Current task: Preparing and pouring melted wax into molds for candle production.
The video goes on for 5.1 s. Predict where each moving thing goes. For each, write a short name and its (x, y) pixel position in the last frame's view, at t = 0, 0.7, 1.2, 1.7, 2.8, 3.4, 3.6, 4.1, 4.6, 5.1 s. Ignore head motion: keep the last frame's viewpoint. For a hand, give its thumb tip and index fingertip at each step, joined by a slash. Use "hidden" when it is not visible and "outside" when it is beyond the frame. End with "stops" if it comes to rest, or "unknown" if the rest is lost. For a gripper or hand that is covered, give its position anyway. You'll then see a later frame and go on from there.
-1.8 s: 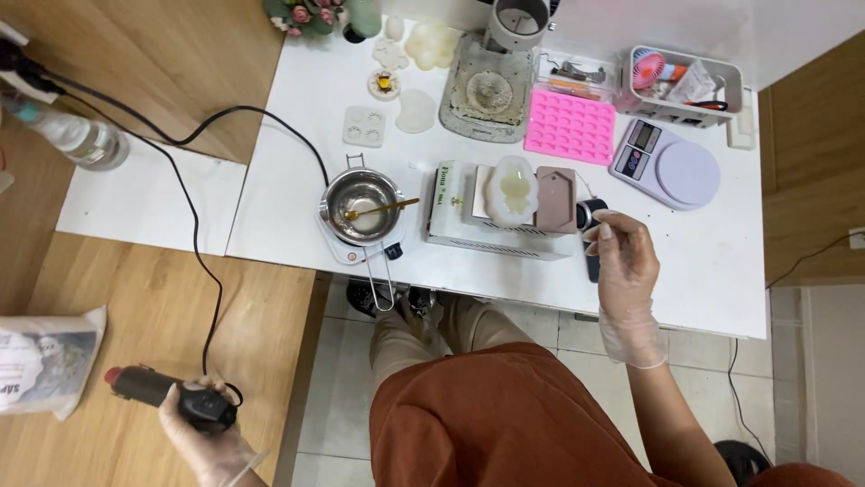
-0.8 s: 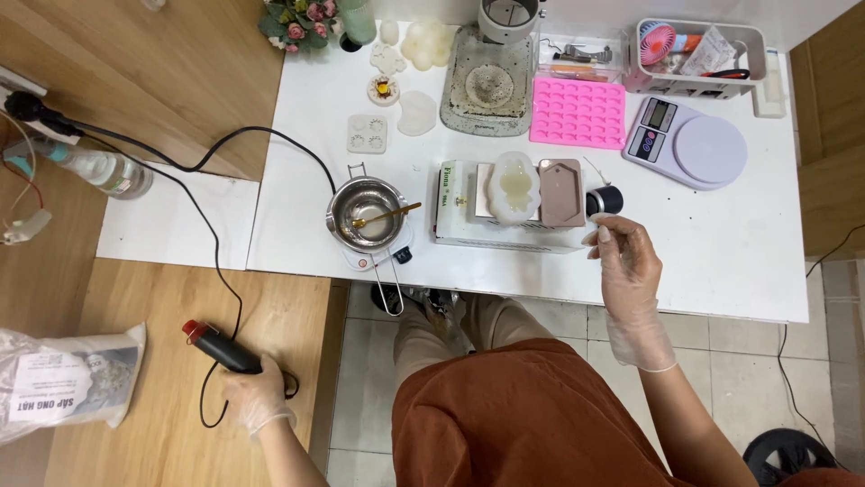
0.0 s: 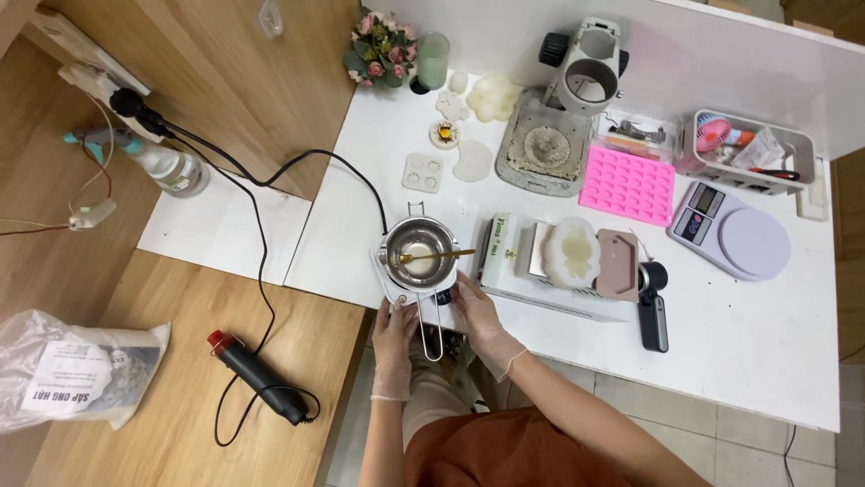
large translucent white silicone mold: (572, 253) (572, 253) (572, 253) (572, 253) (568, 252) (501, 236) (458, 235) (432, 233) (417, 228) (404, 222)
left hand: (396, 303)/(389, 295) (374, 287)/(370, 280) (348, 325)/(350, 317) (418, 355)/(408, 333) (544, 284)/(542, 257) (490, 289)/(477, 256) (455, 290)/(435, 259) (413, 349)/(397, 317) (387, 392)/(371, 358) (390, 323)/(396, 312)
right hand: (460, 283)/(453, 273) (436, 270)/(432, 260) (480, 330)/(469, 320) (582, 336)/(624, 299) (554, 273)/(612, 246) (491, 266)/(532, 221) (453, 265)/(481, 216) (426, 264)/(437, 208) (427, 261)/(400, 209) (414, 239)/(372, 235)

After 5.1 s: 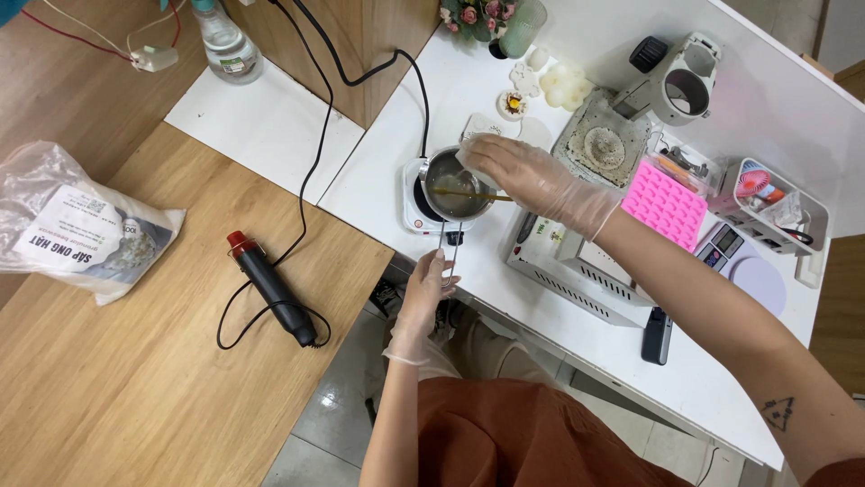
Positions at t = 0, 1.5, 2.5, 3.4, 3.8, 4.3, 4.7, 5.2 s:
large translucent white silicone mold: (484, 160) (474, 170) (487, 163) (510, 181) (613, 233) (708, 270) (729, 269) (668, 252)
left hand: (438, 253)/(438, 250) (430, 246)/(451, 241) (430, 241)/(449, 238) (430, 239)/(442, 237) (435, 243)/(420, 236) (667, 265)/(648, 217) (725, 271)/(698, 230) (669, 239)/(643, 215)
right hand: (498, 174)/(465, 155) (484, 183)/(451, 170) (484, 186)/(501, 131) (527, 204)/(523, 171) (588, 265)/(674, 222) (657, 297)/(760, 270) (685, 300)/(754, 271) (623, 270)/(699, 254)

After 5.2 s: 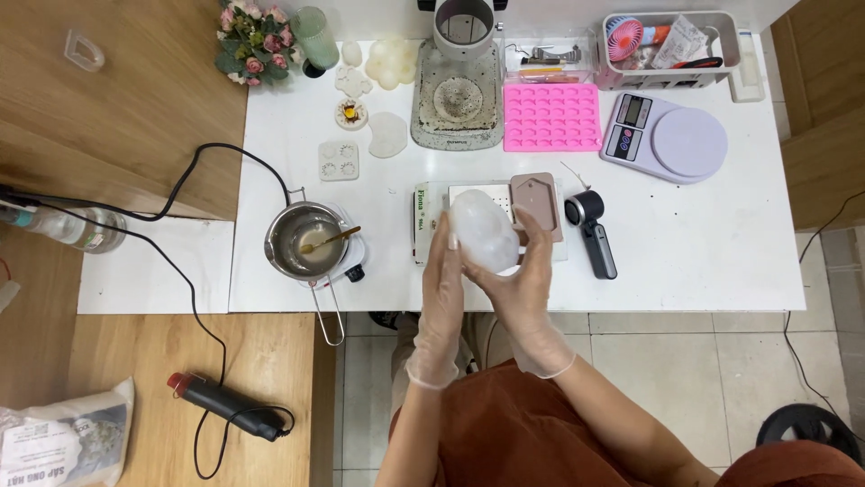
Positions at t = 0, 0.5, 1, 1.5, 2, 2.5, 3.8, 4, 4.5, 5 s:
large translucent white silicone mold: (484, 231) (483, 217) stops
left hand: (451, 239)/(443, 209) (453, 206)/(459, 189) (425, 243)/(425, 219) (378, 301)/(379, 266) (483, 397)/(403, 318) (451, 368)/(383, 326) (522, 333)/(479, 275) (497, 324)/(453, 273) (326, 364)/(338, 373) (369, 383)/(381, 393)
right hand: (464, 264)/(520, 211) (474, 254)/(516, 204) (492, 256)/(532, 211) (465, 259)/(465, 225) (378, 209)/(382, 178) (360, 214)/(361, 188) (518, 169)/(516, 145) (489, 170)/(489, 143) (325, 357)/(306, 330) (384, 386)/(333, 365)

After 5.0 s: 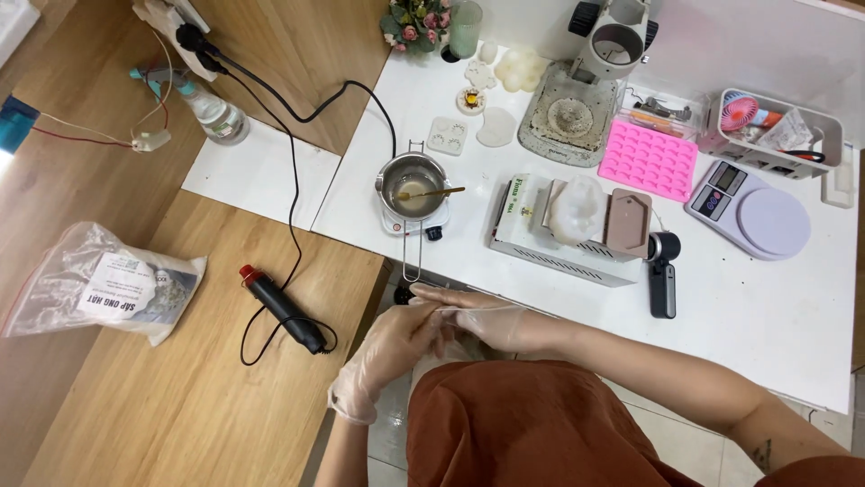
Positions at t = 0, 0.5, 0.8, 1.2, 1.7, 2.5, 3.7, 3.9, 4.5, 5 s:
clear disposable glove: hidden hidden hidden hidden hidden hidden hidden hidden (503, 212) (523, 202)
left hand: (442, 311)/(445, 327) (489, 307)/(484, 324) (508, 308)/(499, 328) (501, 303)/(511, 322) (395, 265)/(405, 247) (357, 230)/(376, 216) (505, 231)/(507, 230) (522, 235)/(520, 240) (465, 180)/(471, 194) (503, 139)/(496, 150)
right hand: (451, 321)/(411, 289) (497, 316)/(472, 276) (528, 323)/(499, 296) (544, 324)/(516, 300) (463, 243)/(455, 238) (423, 214)/(417, 208) (536, 242)/(511, 230) (539, 244)/(515, 242) (536, 218)/(506, 215) (564, 241)/(534, 216)

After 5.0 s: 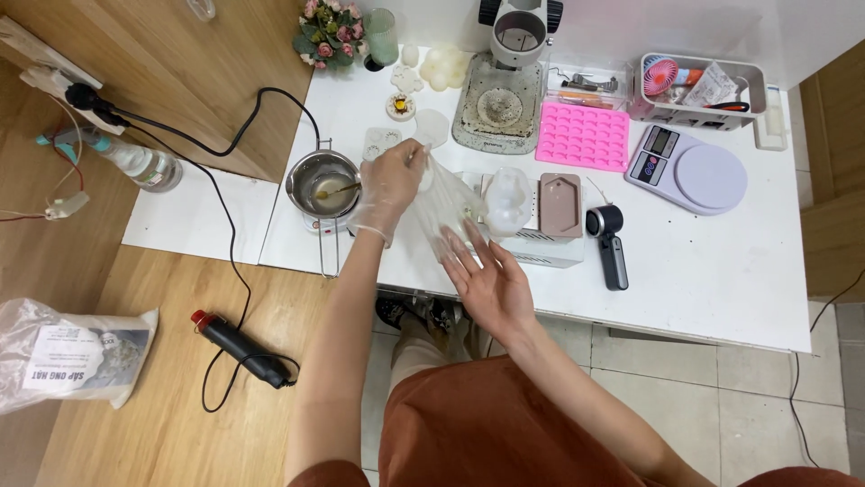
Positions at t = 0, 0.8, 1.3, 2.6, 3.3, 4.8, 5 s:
clear disposable glove: (446, 210) (427, 241) (426, 225) (388, 247) stops
left hand: (424, 148)/(421, 158) (432, 188)/(428, 189) (442, 180)/(434, 172) (401, 143)/(426, 114) (388, 150)/(411, 127) (486, 199)/(485, 185) (473, 216)/(475, 201)
right hand: (493, 241)/(463, 220) (461, 260)/(437, 256) (454, 271)/(435, 275) (406, 255)/(415, 246) (417, 260)/(425, 250) (476, 211)/(487, 229) (469, 221)/(480, 241)

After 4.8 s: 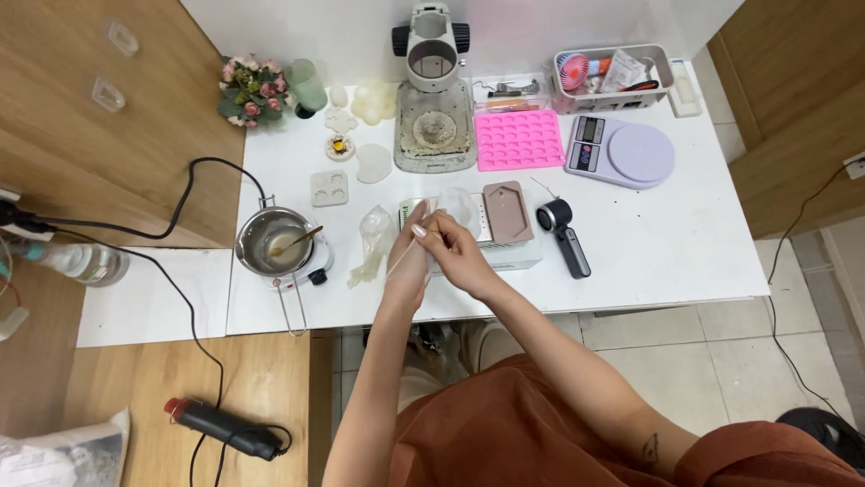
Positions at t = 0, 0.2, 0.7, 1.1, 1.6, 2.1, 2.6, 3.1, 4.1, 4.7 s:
clear disposable glove: hidden hidden (389, 319) (434, 286) (389, 286) (325, 259) (331, 261) (337, 254) (336, 244) (339, 243)
left hand: (428, 218)/(427, 204) (415, 238)/(418, 222) (397, 303)/(412, 274) (413, 339)/(437, 301) (366, 333)/(392, 305) (304, 314)/(328, 283) (302, 311)/(320, 284) (316, 317)/(326, 299) (326, 312)/(340, 296) (324, 317)/(332, 307)
right hand: (419, 232)/(433, 246) (411, 243)/(426, 260) (391, 281)/(417, 294) (449, 213)/(459, 227) (417, 221)/(434, 226) (330, 205)/(349, 214) (328, 204)/(340, 213) (330, 205)/(341, 209) (323, 217)/(336, 205) (327, 206)/(338, 178)

